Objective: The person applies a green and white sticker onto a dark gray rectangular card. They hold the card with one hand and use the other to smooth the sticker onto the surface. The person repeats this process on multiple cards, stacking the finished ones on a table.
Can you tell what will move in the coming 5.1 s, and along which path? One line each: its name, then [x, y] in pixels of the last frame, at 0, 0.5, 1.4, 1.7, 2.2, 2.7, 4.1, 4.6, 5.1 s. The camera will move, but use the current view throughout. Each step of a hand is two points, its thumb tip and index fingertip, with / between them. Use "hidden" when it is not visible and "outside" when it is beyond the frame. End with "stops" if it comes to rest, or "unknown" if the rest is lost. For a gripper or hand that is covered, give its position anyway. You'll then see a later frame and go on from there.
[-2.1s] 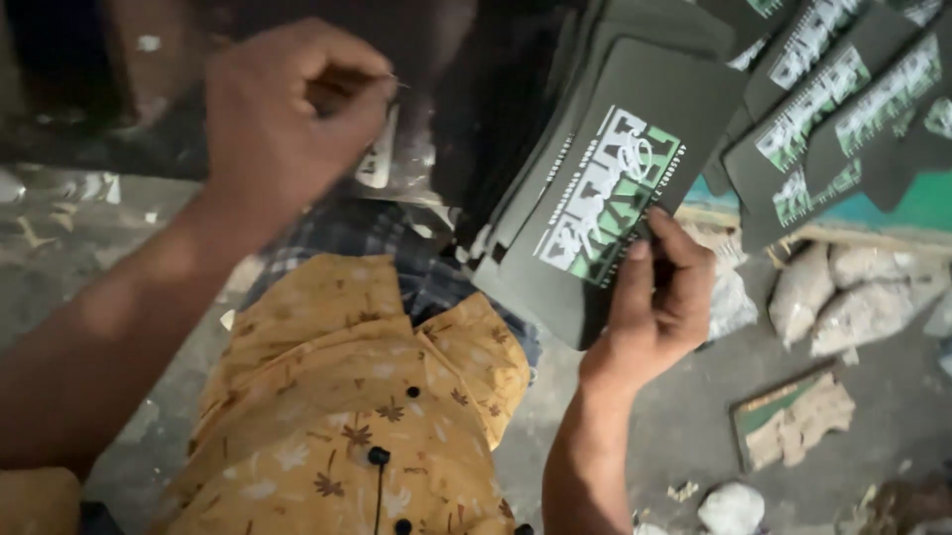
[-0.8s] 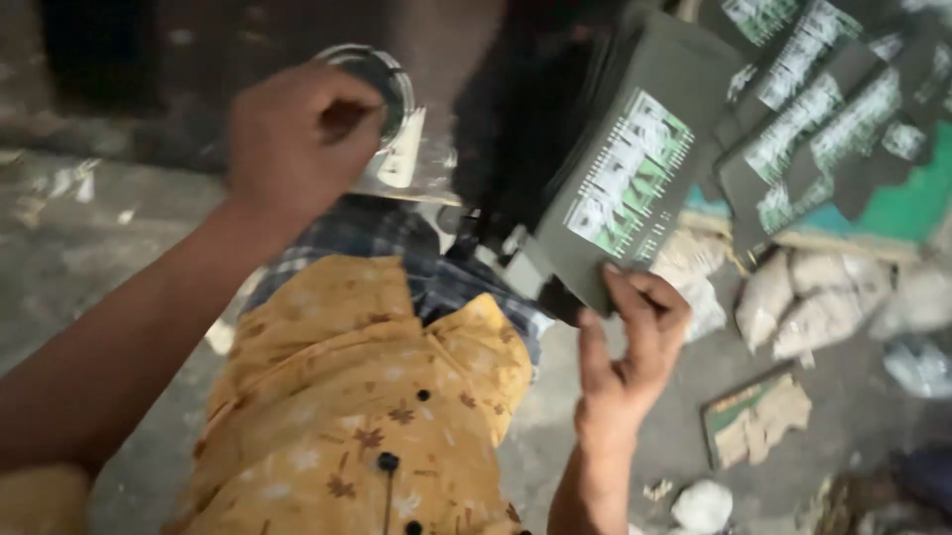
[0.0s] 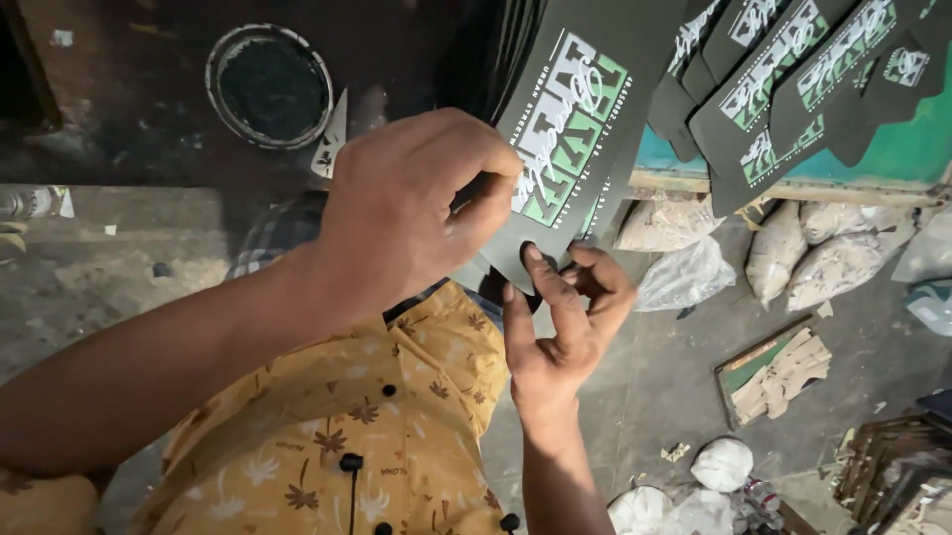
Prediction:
thin needle-like pick: hidden hidden hidden [384, 78] [369, 110] [354, 141] hidden hidden [526, 108]
left hand: [506, 173]/[500, 171] [504, 178]/[498, 179] [502, 178]/[496, 181] [358, 81]/[352, 76] [272, 98]/[260, 91] [337, 129]/[327, 129] [499, 154]/[479, 153] [498, 151]/[481, 149] [509, 104]/[496, 112]

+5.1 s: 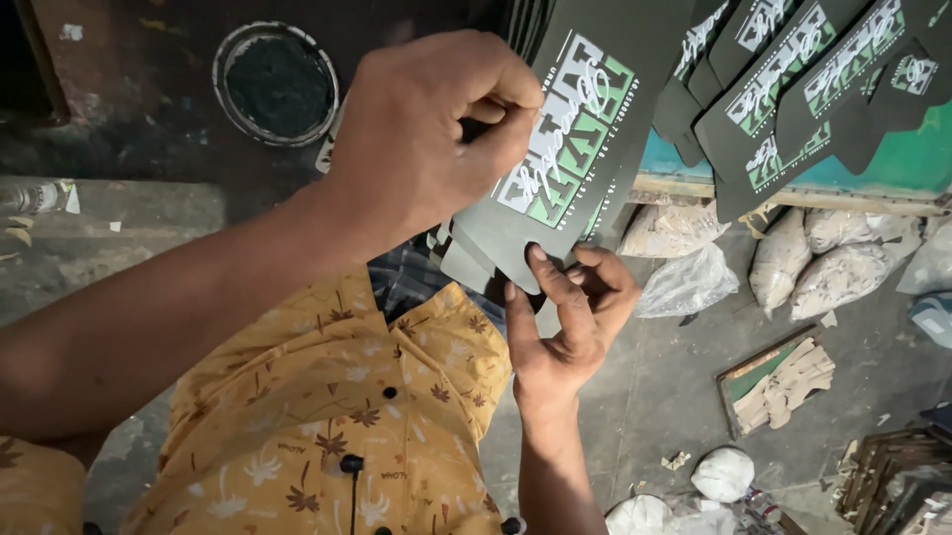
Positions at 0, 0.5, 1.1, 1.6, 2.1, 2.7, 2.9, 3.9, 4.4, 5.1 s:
thin needle-like pick: [543, 108] [540, 112] [540, 113] [393, 67] [375, 88] [354, 111] [476, 164] [537, 118] [535, 118] [262, 106]
left hand: [526, 104]/[514, 112] [528, 111]/[510, 114] [528, 117]/[508, 121] [363, 67]/[357, 59] [289, 90]/[279, 78] [341, 109]/[327, 97] [452, 156]/[445, 152] [517, 122]/[504, 119] [522, 123]/[506, 118] [252, 115]/[243, 106]

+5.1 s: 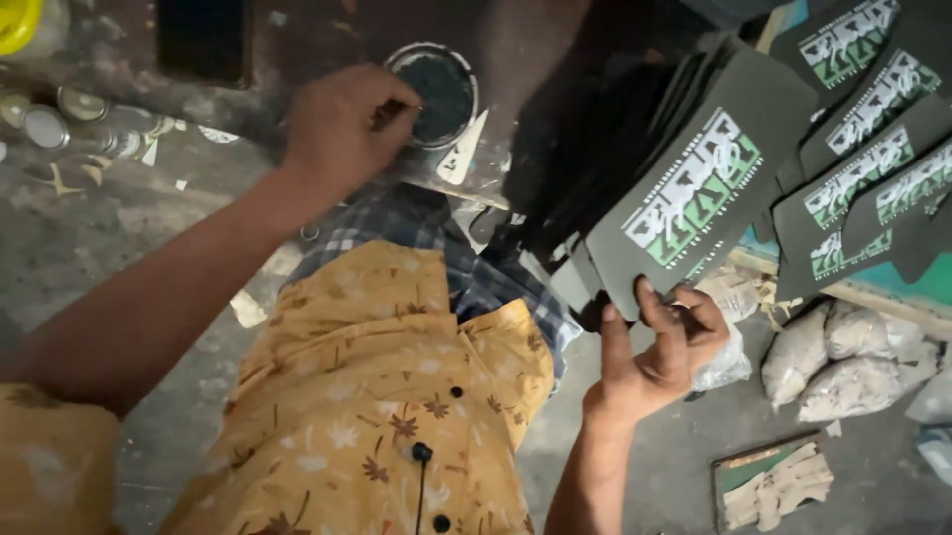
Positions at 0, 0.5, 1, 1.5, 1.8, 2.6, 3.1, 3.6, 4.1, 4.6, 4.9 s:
dark gray card with green and white print: [692, 189] [675, 182] [686, 197] [708, 199] [698, 194] [691, 192] [691, 192] [694, 193] [696, 192] [704, 189] [703, 188]
thin needle-like pick: [424, 108] [426, 118] [429, 128] [677, 205] [680, 170] [678, 175] [680, 172] [675, 184] [667, 185] [658, 216] [658, 216]
left hand: [412, 114]/[409, 105] [413, 129]/[409, 123] [419, 131]/[414, 120] [664, 200]/[663, 188] [666, 170]/[664, 160] [664, 180]/[665, 167] [667, 175]/[663, 164] [661, 182]/[664, 171] [654, 185]/[649, 181] [640, 214]/[643, 212] [640, 214]/[641, 211]
right hand: [605, 311]/[638, 292] [610, 301]/[637, 278] [609, 304]/[639, 283] [588, 308]/[624, 284] [582, 314]/[618, 291] [576, 319]/[613, 296] [575, 319]/[612, 297] [576, 318]/[612, 297] [582, 317]/[616, 295] stops

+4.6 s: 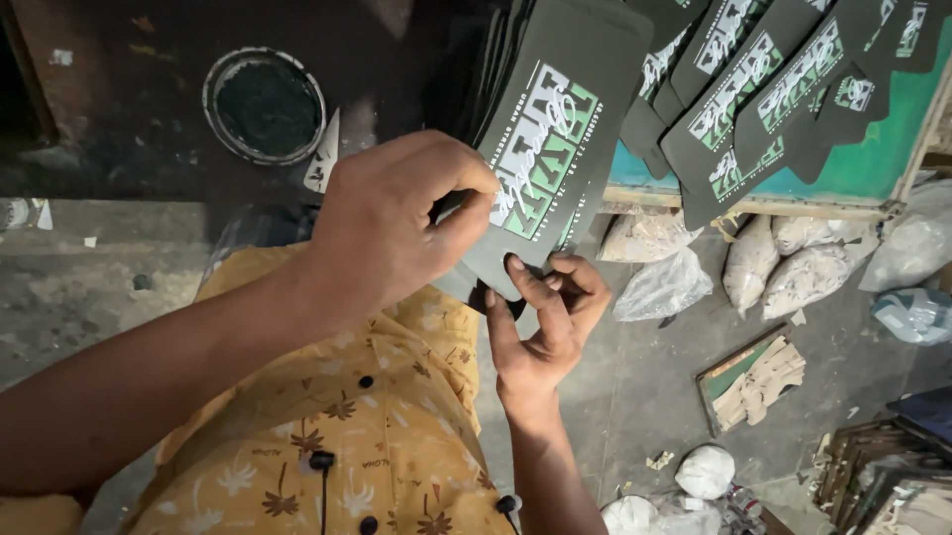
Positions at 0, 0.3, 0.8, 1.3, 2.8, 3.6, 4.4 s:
dark gray card with green and white print: [538, 153] [537, 151] [540, 151] [554, 152] [745, 165] stops
dark gray card with green and white print: hidden hidden hidden hidden [560, 166] [537, 168] [538, 170]
thin needle-like pick: [501, 193] [502, 192] [503, 197] [503, 193] [383, 213] [519, 161] [520, 165]
left hand: [486, 194]/[480, 194] [486, 194]/[479, 193] [489, 195]/[483, 194] [485, 196]/[485, 191] [361, 225]/[357, 207] [508, 164]/[498, 156] [504, 166]/[495, 162]
right hand: [488, 300]/[510, 269] [487, 298]/[509, 269] [488, 296]/[510, 267] [490, 297]/[513, 264] [659, 253]/[672, 239] [512, 289]/[539, 240] [514, 290]/[542, 240]

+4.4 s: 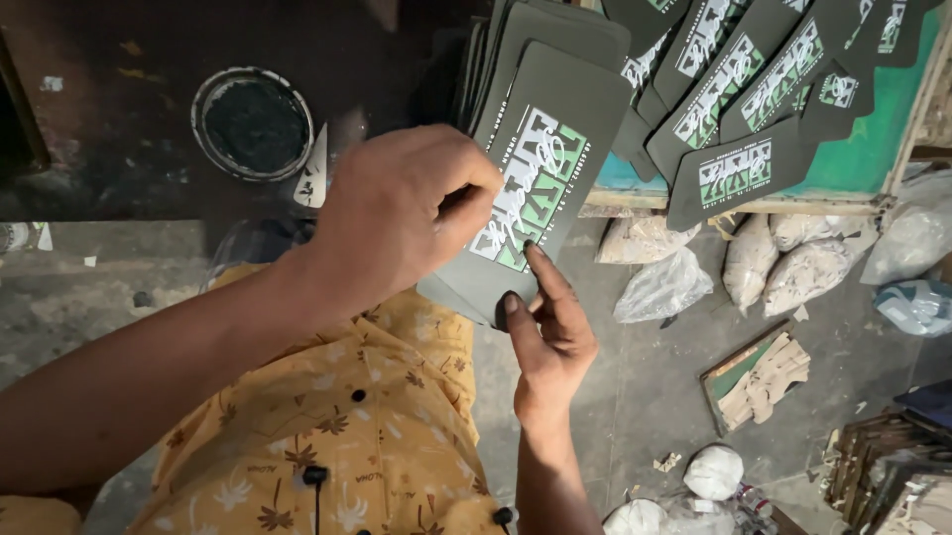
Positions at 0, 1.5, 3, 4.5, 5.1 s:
dark gray card with green and white print: [527, 187] [525, 192] [535, 162] stops
thin needle-like pick: [504, 187] [499, 198] [316, 173] hidden [247, 136]
left hand: [489, 188]/[479, 186] [483, 194]/[479, 193] [304, 175]/[300, 172] [314, 226]/[314, 216] [244, 149]/[234, 133]
right hand: [507, 307]/[533, 256] [509, 309]/[533, 256] [376, 249]/[351, 174] [373, 258]/[347, 179] [374, 268]/[368, 213]

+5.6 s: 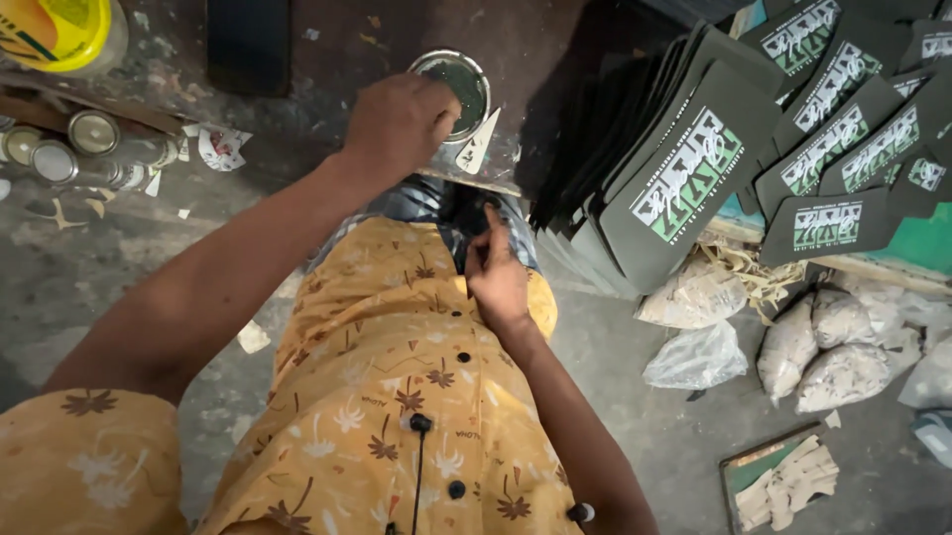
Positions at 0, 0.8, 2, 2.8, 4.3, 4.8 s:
thin needle-like pick: [447, 104] [481, 104] hidden [669, 192] [658, 192] [657, 192]
left hand: [450, 113]/[445, 112] [473, 107]/[468, 89] [607, 179]/[618, 146] [656, 191]/[665, 178] [651, 195]/[633, 193] [647, 197]/[630, 194]
right hand: [470, 250]/[488, 206] [475, 266]/[473, 246] [591, 330]/[613, 310] [606, 280]/[613, 259] [595, 280]/[601, 266] [596, 280]/[601, 266]

